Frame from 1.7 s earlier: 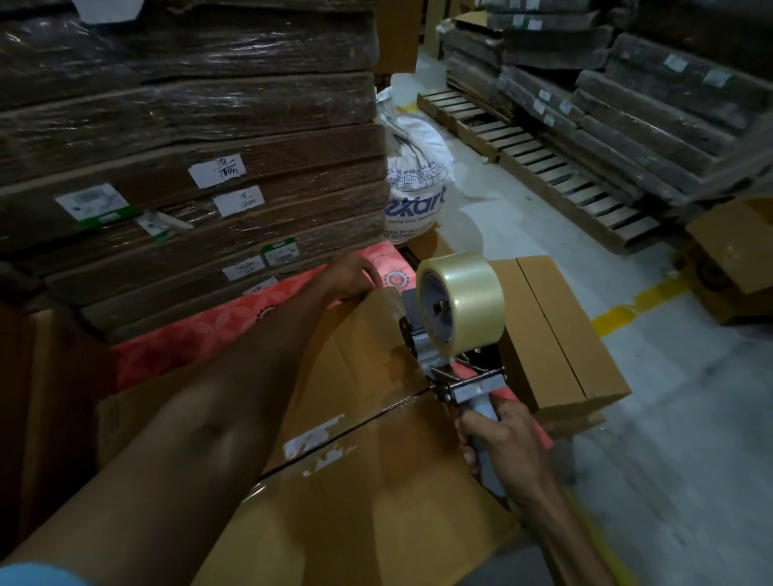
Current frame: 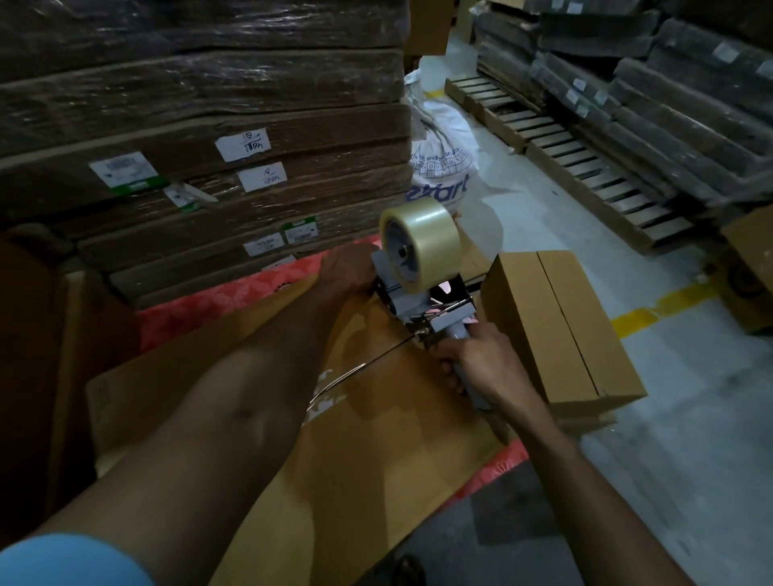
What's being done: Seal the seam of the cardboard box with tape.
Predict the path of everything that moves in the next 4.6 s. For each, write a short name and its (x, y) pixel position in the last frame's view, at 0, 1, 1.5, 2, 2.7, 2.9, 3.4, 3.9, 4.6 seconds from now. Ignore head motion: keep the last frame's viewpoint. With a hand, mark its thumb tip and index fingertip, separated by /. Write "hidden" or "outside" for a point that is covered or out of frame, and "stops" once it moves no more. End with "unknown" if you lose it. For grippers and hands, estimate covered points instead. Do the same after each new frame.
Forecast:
tape dispenser with clear tape roll: (428, 288) (457, 331) (452, 321) (492, 369) (497, 389) (498, 389) (514, 419) (508, 428) (534, 422)
large cardboard box with Mi logo: (324, 417) (284, 411) (279, 396) (275, 397) (271, 372) (271, 364) (269, 371) (275, 375) (276, 373)
left hand: (380, 269)/(374, 269) (399, 278)/(371, 243) (384, 261)/(360, 237) (431, 294)/(378, 259) (421, 272)/(372, 238) (437, 288)/(388, 250) (447, 318)/(411, 271) (472, 345)/(457, 352) (486, 377)/(461, 353)
right hand: (437, 349)/(439, 354) (472, 409)/(478, 417) (481, 395)/(486, 404) (518, 454)/(530, 469) (523, 471)/(535, 499) (527, 475)/(538, 503) (546, 514)/(552, 526) (529, 531)/(540, 544) (527, 479)/(519, 501)

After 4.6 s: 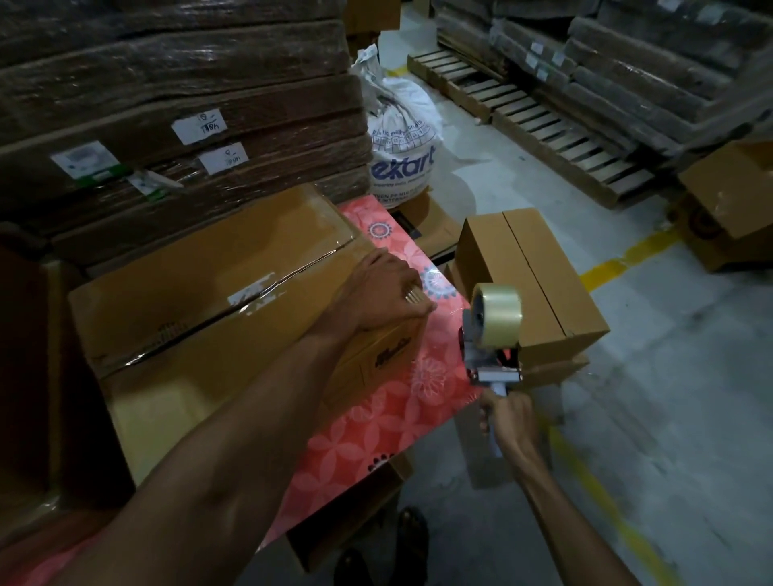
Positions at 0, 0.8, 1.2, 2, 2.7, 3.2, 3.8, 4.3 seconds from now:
tape dispenser with clear tape roll: (493, 350) (452, 327) (459, 320) stops
large cardboard box with Mi logo: (248, 320) (237, 332) (250, 330) (262, 325) (234, 338) (228, 349) (226, 354) (222, 317)
left hand: (435, 304)/(416, 290) (438, 336)/(421, 306) (317, 218)/(304, 200) (318, 200)/(309, 197) (337, 243)/(330, 216) (370, 288)/(361, 254) (180, 285)/(138, 258) (150, 286)/(108, 273)
right hand: (483, 392)/(477, 412) (454, 351)/(477, 331) (334, 253)/(329, 244) (329, 261)/(336, 232) (367, 333)/(379, 293) (362, 382)/(411, 339) (240, 443)/(327, 392) (258, 358)/(331, 295)

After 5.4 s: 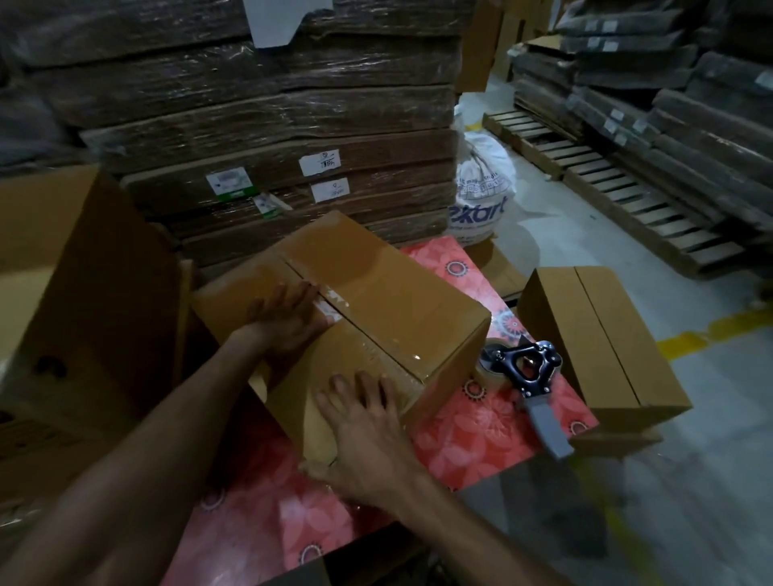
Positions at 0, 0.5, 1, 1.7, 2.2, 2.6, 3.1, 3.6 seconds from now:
tape dispenser with clear tape roll: (529, 367) (529, 367) (529, 367) (532, 358) (578, 265) (542, 272) (499, 274) (489, 290)
large cardboard box with Mi logo: (344, 326) (341, 317) (349, 355) (352, 362) (352, 364) (353, 360) (353, 360) (370, 354)
left hand: (336, 316)/(314, 285) (349, 314)/(310, 304) (364, 334)/(345, 338) (446, 367)/(437, 319) (458, 309)/(455, 301) (468, 264)/(491, 312) (435, 267)/(445, 273) (424, 232)/(423, 240)
right hand: (303, 466)/(321, 388) (432, 390)/(422, 341) (488, 384)/(471, 338) (522, 384)/(536, 403) (558, 336)/(554, 322) (516, 351)/(510, 337) (490, 327)/(492, 336) (486, 333)/(495, 347)

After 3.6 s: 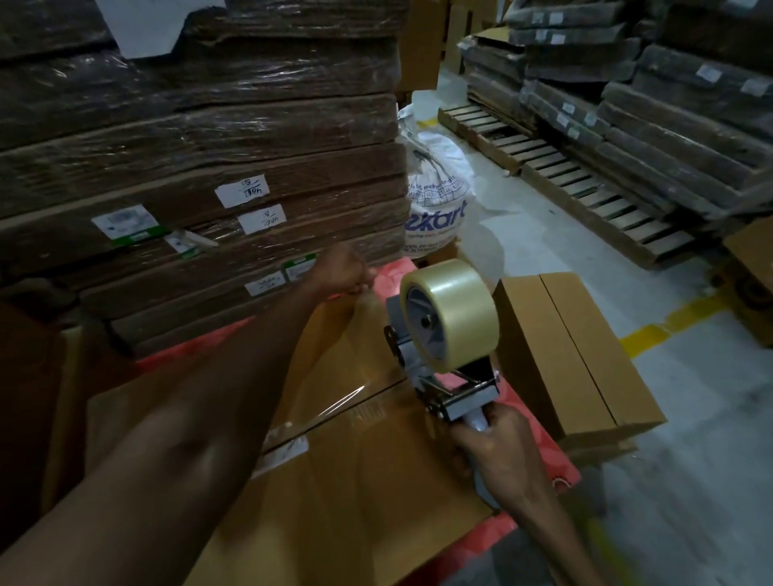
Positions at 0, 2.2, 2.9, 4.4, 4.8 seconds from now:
tape dispenser with clear tape roll: (447, 360) (458, 400) (489, 415) (515, 462) (548, 521)
large cardboard box with Mi logo: (308, 447) (295, 454) (288, 451) (273, 437) (271, 442)
left hand: (368, 279)/(367, 289) (403, 322)/(374, 281) (407, 306)/(373, 275) (449, 394)/(436, 377) (472, 388)/(442, 384)
right hand: (446, 425)/(457, 444) (472, 476)/(484, 498) (510, 496)/(517, 518) (534, 553)/(548, 574) outside

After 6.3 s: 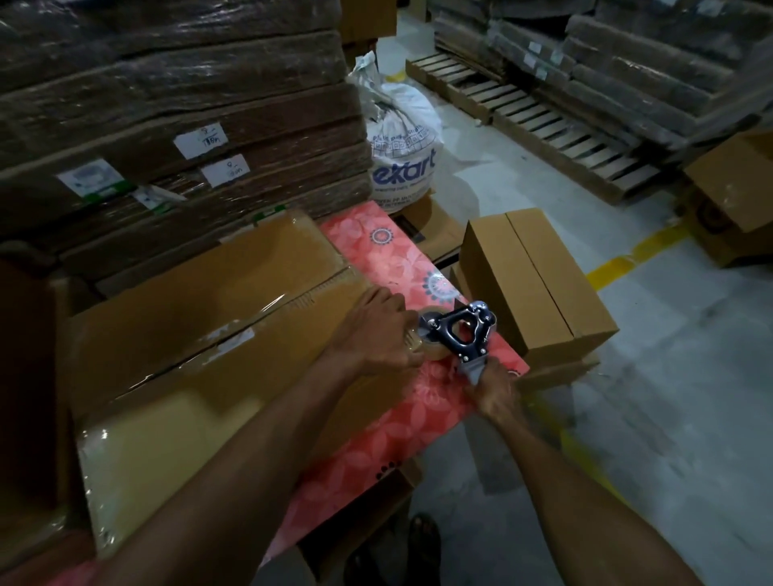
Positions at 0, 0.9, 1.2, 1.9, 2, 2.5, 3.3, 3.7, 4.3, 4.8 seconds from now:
large cardboard box with Mi logo: (236, 362) (261, 370) (262, 368) (235, 370) (238, 371) (250, 381) (284, 412) (241, 465) hidden hidden
left hand: (429, 352)/(418, 324) (300, 227)/(298, 217) (301, 227)/(301, 228) (350, 275)/(346, 246) (355, 274)/(348, 245) (159, 312)/(120, 295) (169, 433)/(123, 434) outside unknown
right hand: (463, 383)/(479, 373) (306, 252)/(304, 227) (300, 256)/(307, 223) (356, 337)/(370, 298) (375, 366)/(391, 324) (263, 456)/(348, 424) (351, 470)/(408, 401) (377, 416)/(368, 346) unknown

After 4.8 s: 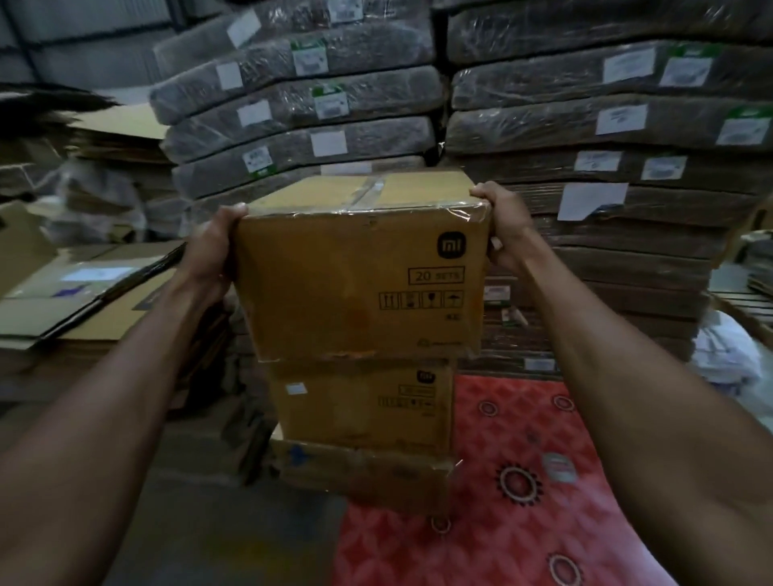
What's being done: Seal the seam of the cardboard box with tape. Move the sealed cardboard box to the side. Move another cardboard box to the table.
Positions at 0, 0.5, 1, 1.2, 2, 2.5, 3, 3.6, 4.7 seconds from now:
plain oblong cardboard box: outside outside outside outside outside outside outside (669, 404) (658, 455)
left hand: (249, 205)/(255, 220) (269, 194)/(262, 183) (708, 320)/(716, 310) outside outside outside outside (664, 448)/(596, 417) (666, 483)/(609, 418)
right hand: (473, 191)/(473, 204) (478, 197)/(466, 206) (740, 326)/(741, 317) outside outside outside outside outside outside

